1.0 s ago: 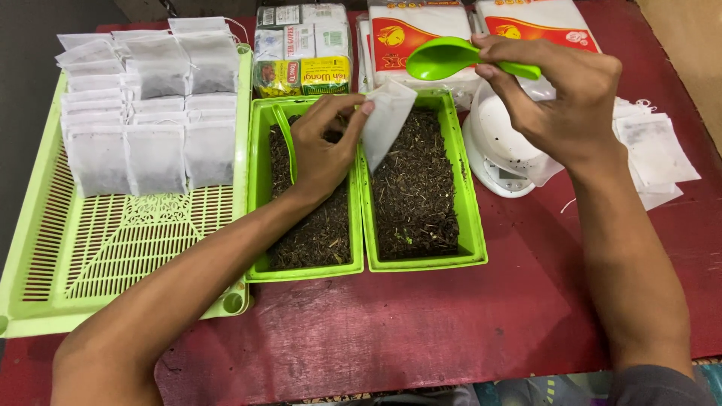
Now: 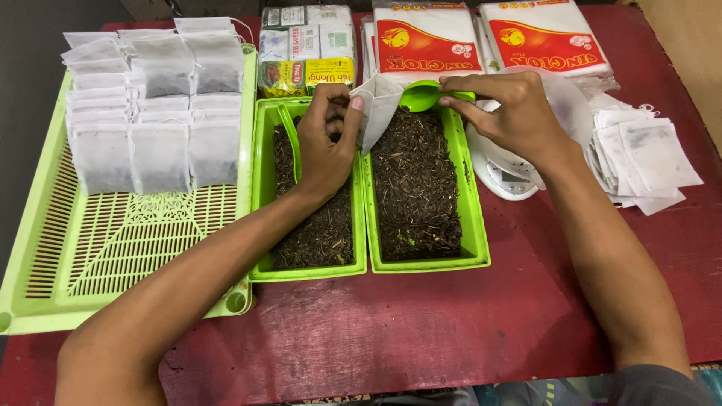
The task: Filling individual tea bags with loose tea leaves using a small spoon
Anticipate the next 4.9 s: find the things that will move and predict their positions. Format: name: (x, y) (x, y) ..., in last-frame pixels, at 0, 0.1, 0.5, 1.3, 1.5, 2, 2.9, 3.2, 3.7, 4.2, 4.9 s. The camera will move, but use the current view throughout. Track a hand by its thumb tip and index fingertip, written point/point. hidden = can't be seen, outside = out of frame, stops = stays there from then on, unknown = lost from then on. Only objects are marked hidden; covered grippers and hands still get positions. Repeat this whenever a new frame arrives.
green plastic spoon: (432, 96) (432, 96) (433, 98) (434, 99) (434, 100) (442, 98) (474, 62) (448, 76) (430, 73) (411, 115) (393, 115)
open white tea bag: (378, 109) (378, 109) (379, 110) (381, 111) (382, 110) (386, 109) (395, 122) (391, 127) (355, 92) (352, 94) (332, 76)
left hand: (359, 103)/(355, 103) (359, 103)/(356, 105) (360, 105)/(357, 105) (364, 106)/(359, 105) (365, 106)/(361, 104) (369, 105)/(361, 107) (378, 114)/(377, 112) (378, 113)/(377, 112) (334, 89)/(334, 83) (319, 86)/(325, 82) (302, 81)/(303, 73)
right hand: (444, 108)/(442, 90) (444, 107)/(442, 89) (444, 109)/(443, 91) (443, 105)/(442, 88) (442, 104)/(442, 85) (451, 92)/(455, 86) (492, 51)/(500, 45) (465, 86)/(475, 67) (450, 90)/(450, 81) (460, 137)/(422, 127) (426, 137)/(401, 129)

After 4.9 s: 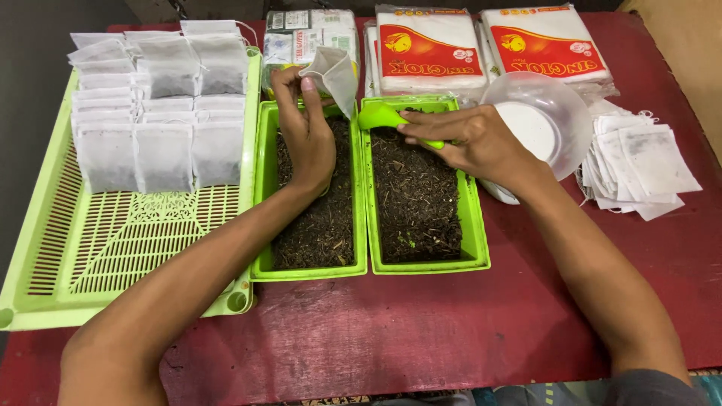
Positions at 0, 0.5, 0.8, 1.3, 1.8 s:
green plastic spoon: (395, 118) (407, 108) (406, 114) (447, 127) (465, 145)
open white tea bag: (336, 79) (344, 83) (349, 89) (380, 109) (385, 109)
left hand: (307, 84)/(307, 76) (316, 88)/(317, 78) (322, 89)/(321, 80) (358, 104)/(357, 97) (370, 108)/(372, 97)
right hand: (427, 140)/(403, 132) (433, 131)/(422, 117) (427, 139)/(417, 123) (464, 133)/(459, 118) (473, 137)/(468, 126)

